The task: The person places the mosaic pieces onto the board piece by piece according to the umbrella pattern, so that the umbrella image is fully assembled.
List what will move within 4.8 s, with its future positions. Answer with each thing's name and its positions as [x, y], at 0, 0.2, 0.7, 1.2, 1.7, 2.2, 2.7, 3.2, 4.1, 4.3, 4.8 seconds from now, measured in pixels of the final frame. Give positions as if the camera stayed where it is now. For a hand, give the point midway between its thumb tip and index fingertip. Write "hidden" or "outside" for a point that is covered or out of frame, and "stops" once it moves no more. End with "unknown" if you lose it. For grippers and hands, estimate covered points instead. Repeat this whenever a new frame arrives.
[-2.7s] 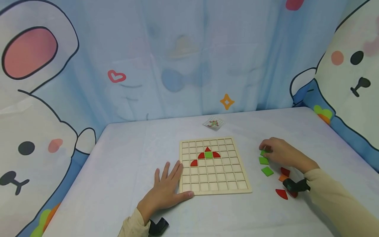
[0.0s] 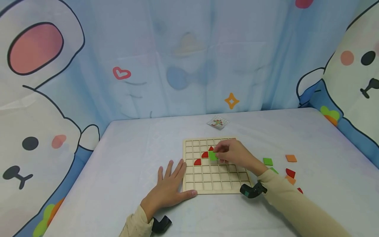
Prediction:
green square tile: [213, 156] [210, 157] [206, 160] stops
right hand: [224, 153] [221, 154] [216, 156] [216, 156] [217, 157] [217, 158] [218, 156] [232, 146] [268, 147] [276, 149] [296, 158]

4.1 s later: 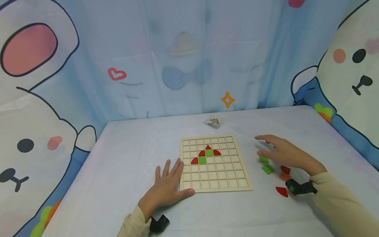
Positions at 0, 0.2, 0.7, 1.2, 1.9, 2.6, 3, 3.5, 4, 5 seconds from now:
orange square tile: hidden hidden [286, 155] [281, 154] [275, 152] [256, 150] [243, 153] [233, 153] [223, 154] [212, 157]
right hand: [264, 145] [271, 147] [291, 155] unknown

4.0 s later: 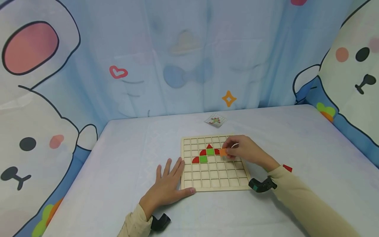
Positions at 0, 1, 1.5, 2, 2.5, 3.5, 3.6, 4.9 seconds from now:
orange square tile: [224, 153] [214, 156] stops
right hand: [233, 149] [223, 153] [223, 154] [223, 155] [222, 155] [224, 154] [225, 154] [256, 149]

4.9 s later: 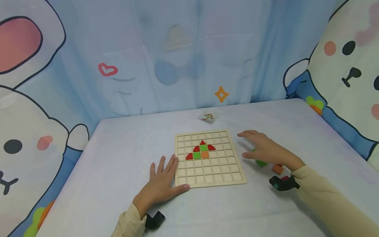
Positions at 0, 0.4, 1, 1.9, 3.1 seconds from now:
green square tile: [255, 151] [255, 151] [257, 152] [246, 144] [219, 142]
right hand: [248, 144] [257, 147] [262, 152] [254, 141] [230, 140]

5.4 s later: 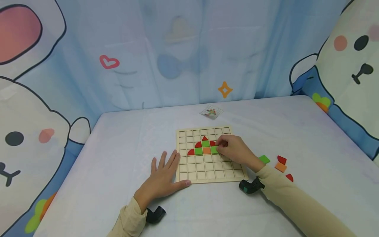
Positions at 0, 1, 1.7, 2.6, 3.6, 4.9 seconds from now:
red quarter-circle tile: [282, 160] [282, 160] hidden [282, 160] [282, 157] [264, 141]
right hand: [227, 147] [229, 145] [244, 141] [289, 159] [289, 159] [273, 138]

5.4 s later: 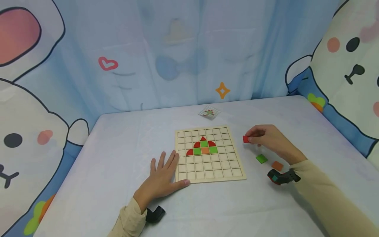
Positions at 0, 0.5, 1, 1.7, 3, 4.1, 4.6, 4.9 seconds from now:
red quarter-circle tile: [246, 140] [234, 140] [227, 145] [223, 149] stops
right hand: [255, 137] [243, 138] [236, 143] [233, 146] [231, 148] [249, 143] [267, 157] [270, 160]

